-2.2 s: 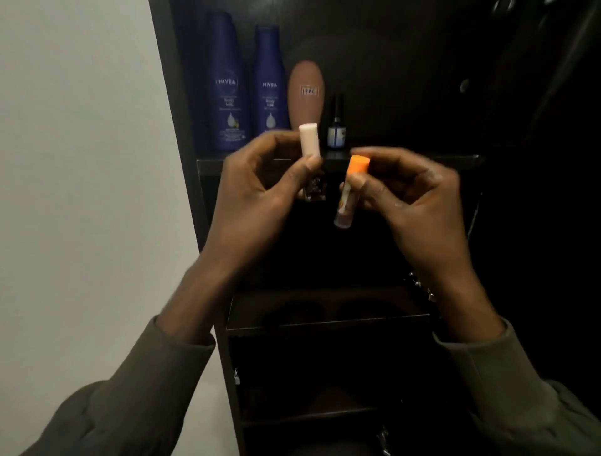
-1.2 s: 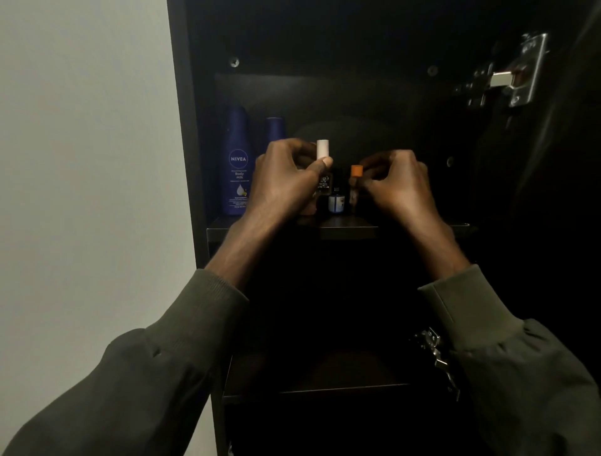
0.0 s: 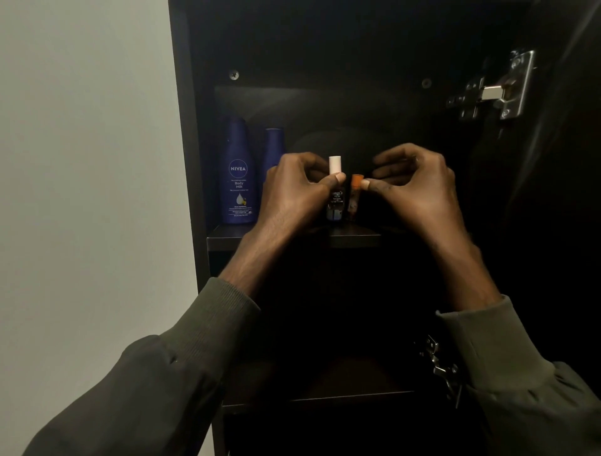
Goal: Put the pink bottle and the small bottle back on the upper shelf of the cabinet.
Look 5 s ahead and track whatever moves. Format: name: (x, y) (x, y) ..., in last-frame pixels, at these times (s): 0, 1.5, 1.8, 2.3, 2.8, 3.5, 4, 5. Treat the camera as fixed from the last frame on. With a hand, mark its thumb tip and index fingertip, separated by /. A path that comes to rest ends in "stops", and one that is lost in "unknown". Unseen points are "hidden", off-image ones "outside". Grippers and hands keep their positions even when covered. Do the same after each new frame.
small bottle with pale pink cap: (336, 183) (370, 196) stops
left hand: (343, 170)/(335, 168) (353, 185)/(347, 180) (351, 185)/(347, 181) (348, 193)/(343, 191) (309, 412)/(315, 406) outside outside outside
right hand: (362, 180)/(375, 159) (368, 209)/(376, 190) (376, 204)/(388, 179) (381, 201)/(393, 179) (313, 417)/(323, 401) outside outside outside

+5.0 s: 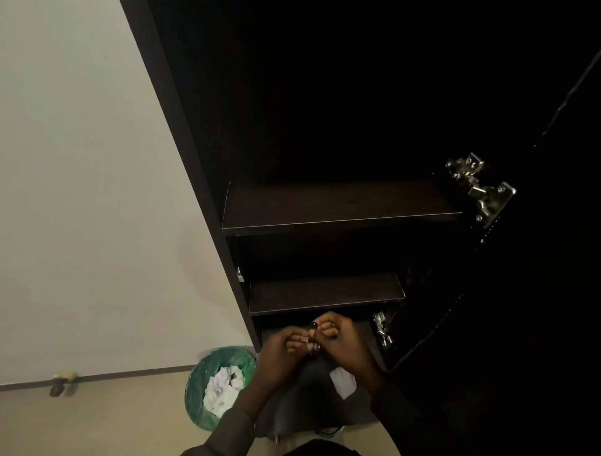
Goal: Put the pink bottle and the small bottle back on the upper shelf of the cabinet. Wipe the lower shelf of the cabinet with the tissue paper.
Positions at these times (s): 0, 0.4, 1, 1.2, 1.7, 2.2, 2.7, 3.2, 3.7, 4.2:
dark red nail polish bottle: (314, 338) (329, 264) outside hidden outside outside outside hidden hidden hidden
left hand: (309, 351)/(309, 340) (330, 283)/(329, 260) (392, 51)/outside outside outside outside outside (318, 232)/(332, 244) (298, 385)/(300, 393) (281, 401)/(289, 399)
right hand: (312, 335)/(314, 330) (331, 259)/(335, 247) outside outside outside outside outside (408, 224)/(404, 213) (356, 363)/(350, 368) (329, 393)/(336, 379)

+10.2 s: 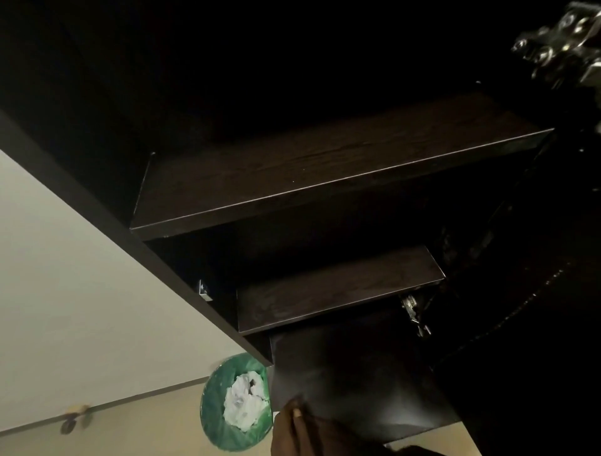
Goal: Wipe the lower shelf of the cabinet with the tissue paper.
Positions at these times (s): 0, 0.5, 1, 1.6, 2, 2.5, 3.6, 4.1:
white folded tissue paper: (277, 417) (328, 394) (372, 373) (383, 378) (306, 413) (363, 385) (315, 415) (374, 335)

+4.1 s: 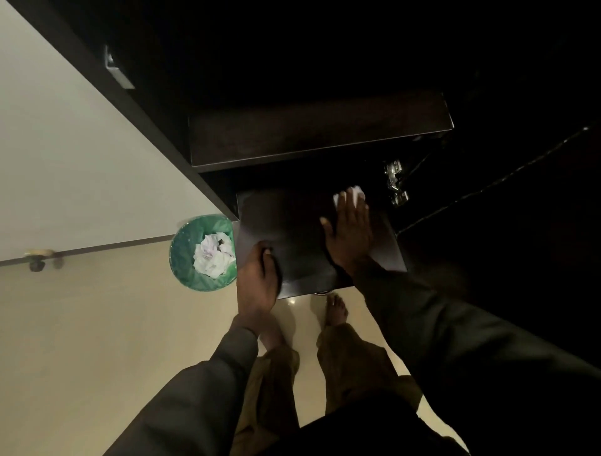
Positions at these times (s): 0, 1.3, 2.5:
white folded tissue paper: (348, 198) (292, 283) (138, 255)
left hand: (266, 250)/(272, 246) (273, 271)/(284, 275) (106, 249)/(99, 258)
right hand: (326, 219)/(343, 197) (288, 282)/(295, 264) (152, 229)/(156, 214)

